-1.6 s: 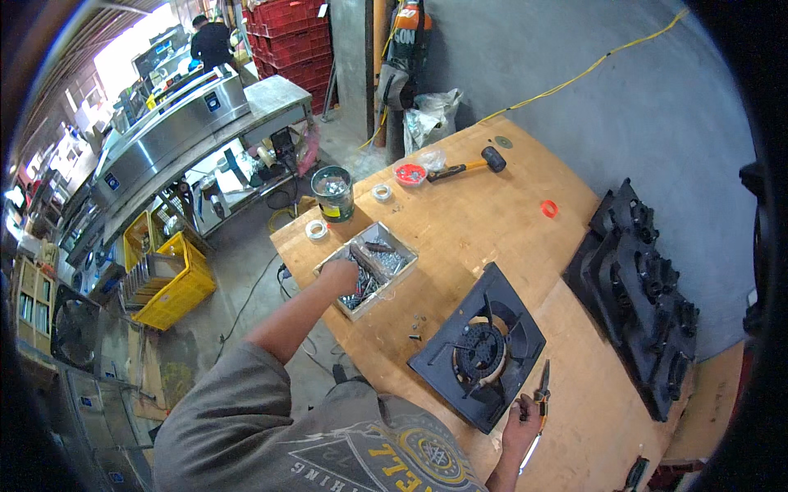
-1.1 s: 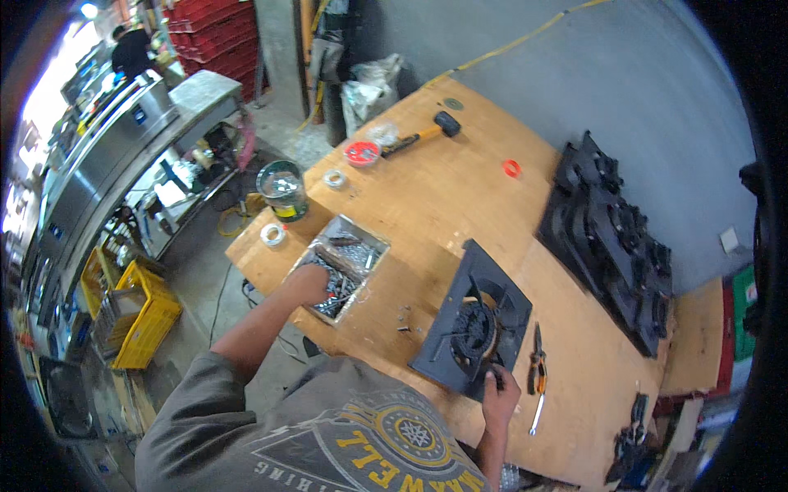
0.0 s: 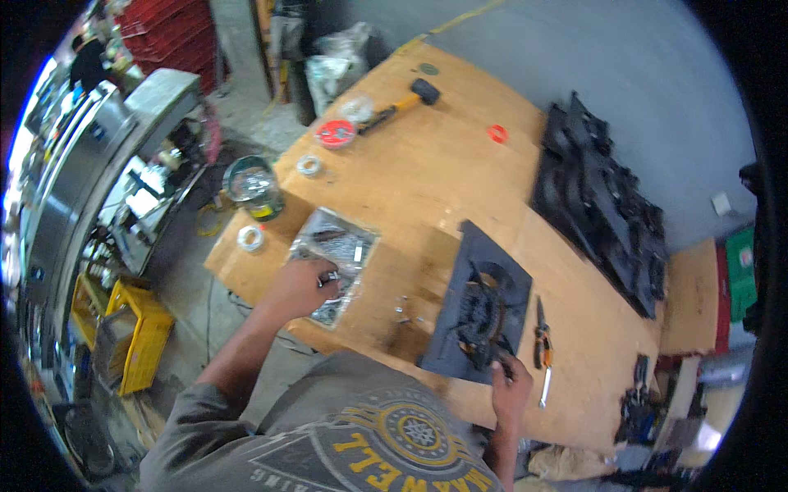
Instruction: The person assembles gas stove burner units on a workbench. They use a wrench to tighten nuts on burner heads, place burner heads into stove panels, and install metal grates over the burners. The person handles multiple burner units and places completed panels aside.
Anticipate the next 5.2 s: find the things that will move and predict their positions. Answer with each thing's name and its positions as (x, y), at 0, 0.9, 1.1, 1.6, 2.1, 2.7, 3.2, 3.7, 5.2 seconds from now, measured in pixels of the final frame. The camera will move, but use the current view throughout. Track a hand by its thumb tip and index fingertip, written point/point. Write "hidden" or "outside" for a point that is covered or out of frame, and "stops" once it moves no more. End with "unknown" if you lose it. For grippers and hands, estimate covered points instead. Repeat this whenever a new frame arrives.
small steel bolt: (327, 278) (455, 302) (452, 305) (451, 303) (447, 306) (417, 277) (389, 250) (381, 257) hidden
left hand: (340, 288)/(330, 272) (456, 307)/(452, 294) (452, 308)/(448, 298) (449, 305)/(450, 298) (446, 309)/(451, 302) (445, 310)/(451, 303) (403, 258)/(398, 242) (383, 265)/(377, 258) (445, 295)/(451, 295)
right hand: (492, 365)/(497, 356) (507, 297)/(515, 290) (497, 292)/(504, 286) (494, 292)/(500, 288) (498, 290)/(503, 288) (496, 291)/(502, 289) (493, 302)/(498, 295) (504, 309)/(513, 300) (457, 301)/(466, 306)

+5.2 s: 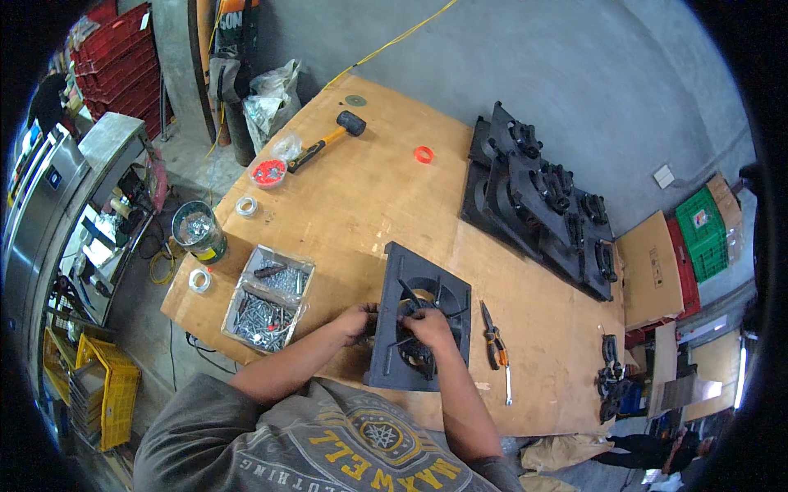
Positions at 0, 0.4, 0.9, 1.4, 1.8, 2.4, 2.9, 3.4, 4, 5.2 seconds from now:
left hand: (388, 315)/(394, 314) (384, 311)/(393, 314) (383, 312)/(389, 311) (382, 309)/(388, 304) (387, 316)/(390, 304) (380, 328)/(383, 315) (378, 327)/(380, 313) (385, 306)/(393, 314) (383, 313)/(402, 326) (362, 360)/(365, 354)
right hand: (400, 318)/(411, 322) (397, 319)/(409, 327) (397, 319)/(409, 327) (398, 318)/(410, 327) (399, 318)/(411, 327) (398, 319)/(409, 327) (399, 319)/(411, 326) (401, 317)/(412, 325) (398, 315)/(411, 325) (452, 348)/(456, 344)

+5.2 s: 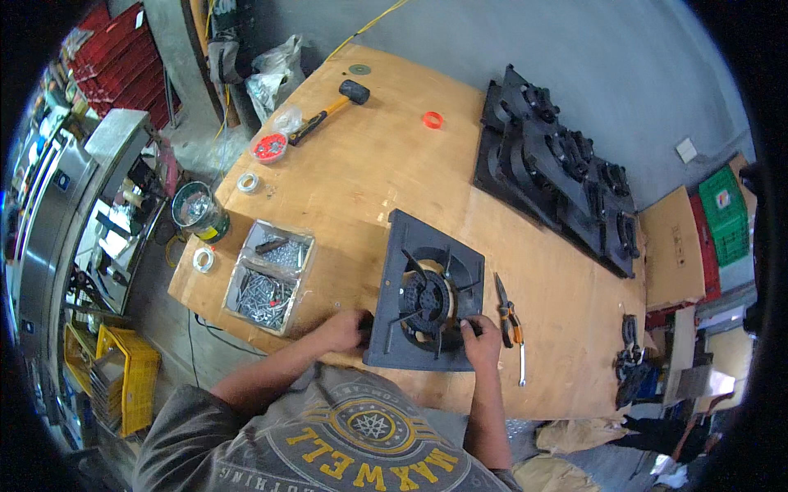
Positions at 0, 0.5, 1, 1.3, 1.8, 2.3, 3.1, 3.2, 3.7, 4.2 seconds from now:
black stove panel with burner: (426, 296) (420, 295) (408, 295) (418, 297) (420, 295) (423, 296) (414, 294) stops
left hand: (370, 335)/(374, 329) (409, 370)/(406, 372) (402, 372)/(402, 364) (384, 379)/(382, 371) (448, 391)/(443, 366) (420, 368)/(411, 323) (408, 363)/(409, 323) stops
right hand: (463, 324)/(467, 320) (455, 327)/(461, 317) (416, 319)/(423, 314) (424, 320)/(427, 311) (432, 379)/(426, 379) (417, 335)/(412, 335) (397, 317)/(385, 313) stops

